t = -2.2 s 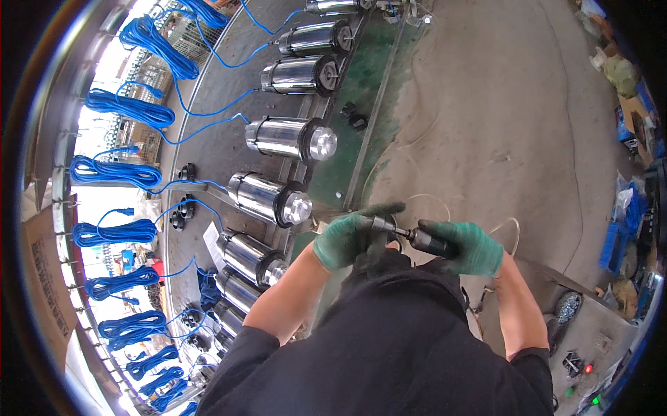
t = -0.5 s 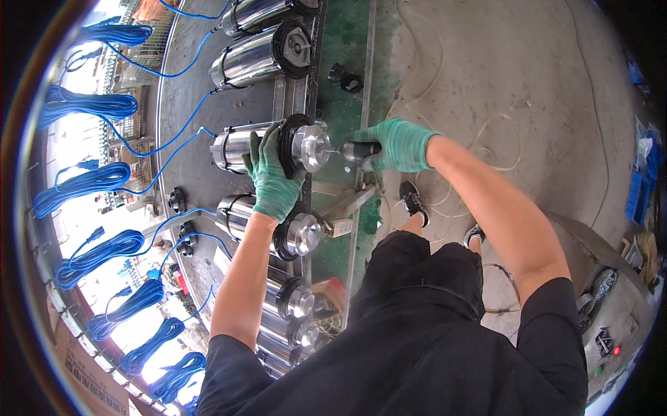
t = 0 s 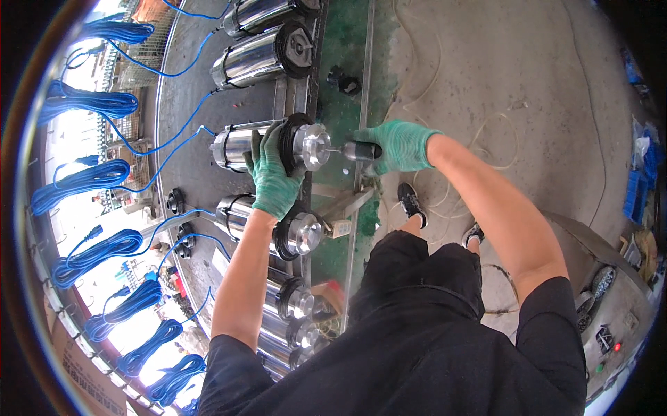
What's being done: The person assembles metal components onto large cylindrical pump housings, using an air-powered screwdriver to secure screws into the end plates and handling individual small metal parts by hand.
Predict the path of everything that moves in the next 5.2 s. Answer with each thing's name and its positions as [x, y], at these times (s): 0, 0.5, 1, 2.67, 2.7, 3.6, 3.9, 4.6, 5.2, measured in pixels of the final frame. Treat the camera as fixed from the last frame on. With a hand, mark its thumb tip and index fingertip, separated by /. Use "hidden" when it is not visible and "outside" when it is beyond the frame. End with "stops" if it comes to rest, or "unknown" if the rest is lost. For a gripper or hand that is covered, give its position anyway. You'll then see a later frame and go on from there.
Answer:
air-powered screwdriver: [363, 151] [390, 159] [531, 253] [578, 313] [577, 309] [583, 308] stops
left hand: [301, 166]/[282, 125] [301, 166]/[282, 125] [511, 222]/[506, 210] [424, 245]/[408, 236] [396, 248]/[380, 243] [388, 290]/[388, 289] [396, 308]/[396, 305] [332, 246]/[343, 235] [319, 217]/[329, 214]
right hand: [371, 171]/[353, 137] [401, 184]/[378, 141] [505, 281]/[526, 217] [586, 289]/[594, 294] [585, 289]/[594, 294] [595, 296]/[599, 301] [618, 265]/[617, 258] [556, 274]/[555, 271] [527, 318]/[526, 313]

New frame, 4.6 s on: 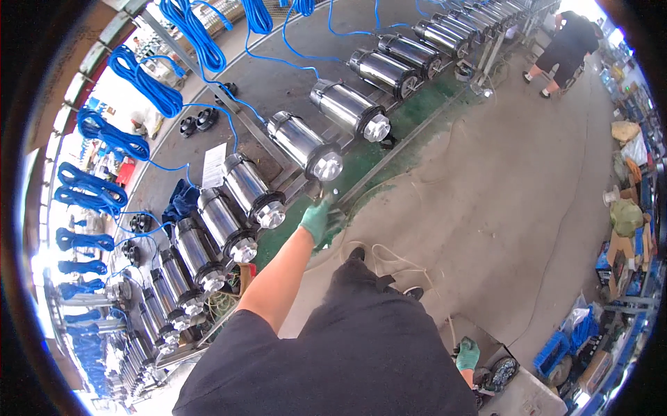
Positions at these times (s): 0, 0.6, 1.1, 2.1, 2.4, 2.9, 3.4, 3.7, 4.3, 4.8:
gray metal control cart with parts tray: [508, 382] [508, 382] [508, 382] [508, 382] [508, 382] [495, 410] [492, 407] [500, 402] [526, 376] [523, 368]
left hand: [329, 196]/[335, 200] [333, 174]/[340, 178] [337, 175]/[351, 177] [575, 203]/[570, 204] [600, 293]/[596, 296] outside outside outside [580, 383]/[575, 395] [570, 384]/[566, 398]
right hand: [464, 340]/[463, 339] [426, 365]/[426, 363] [402, 366]/[403, 366] [538, 340]/[534, 340] [496, 332]/[491, 330] [477, 342]/[468, 339] [487, 341]/[482, 336] [503, 329]/[495, 325] [525, 300]/[517, 298] [528, 287]/[522, 284]

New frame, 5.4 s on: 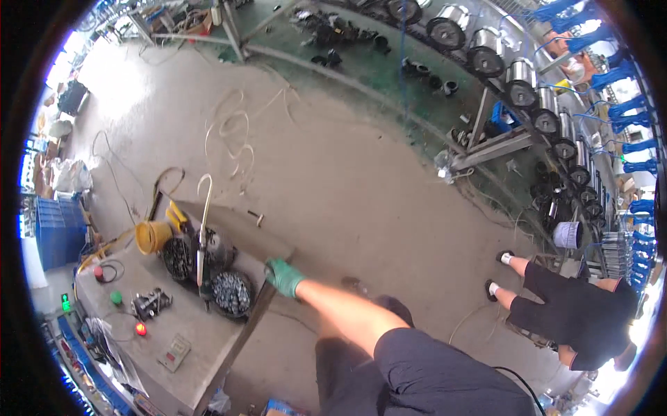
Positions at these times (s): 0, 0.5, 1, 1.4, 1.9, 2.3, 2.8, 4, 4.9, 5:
gray metal control cart with parts tray: [172, 307] [179, 357] outside outside outside stops
left hand: outside/[180, 415] outside unknown
right hand: [266, 270]/[268, 262] [317, 291]/[315, 282] [386, 312]/[377, 300] [405, 315]/[394, 304] [480, 151]/[477, 151] [482, 134]/[478, 137] [440, 72]/[436, 75] [159, 46]/[156, 55] [69, 155]/[71, 159] [54, 197]/[56, 204]

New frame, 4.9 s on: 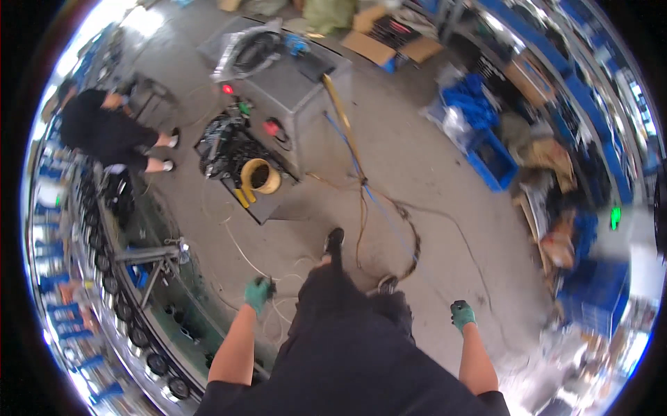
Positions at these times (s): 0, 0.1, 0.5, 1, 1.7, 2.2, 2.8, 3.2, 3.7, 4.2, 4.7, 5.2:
gray metal control cart with parts tray: [266, 109] [266, 109] [266, 109] [259, 103] [254, 96] stops
blue air tool with brass nozzle and hose: [297, 45] [297, 45] [297, 45] [297, 45] [300, 50] [313, 44] [305, 45] [302, 46] [292, 46] [262, 159] [313, 208] [308, 200]
black curved sleeve: [314, 67] [314, 67] [314, 67] [316, 64] [311, 73] [323, 72] [324, 66] [358, 51] [337, 51] [311, 62] stops
left hand: [268, 277]/[270, 277] [274, 303]/[276, 303] [282, 312]/[284, 311] [257, 178]/[251, 161] [309, 61]/[289, 40] [310, 61]/[303, 43] [312, 54]/[303, 44] [317, 56]/[305, 44] [302, 56]/[284, 35] [276, 157]/[251, 142] [323, 218]/[300, 200] [316, 210]/[298, 194]
right hand: [450, 304]/[450, 301] [450, 266]/[452, 260] [332, 83]/[340, 63] [314, 74]/[329, 46] [307, 91]/[307, 61] [311, 86]/[303, 62] [327, 83]/[311, 64] [351, 65]/[356, 60] [335, 69]/[336, 50] [309, 120]/[302, 99] [310, 194]/[310, 195] [298, 193]/[304, 192]

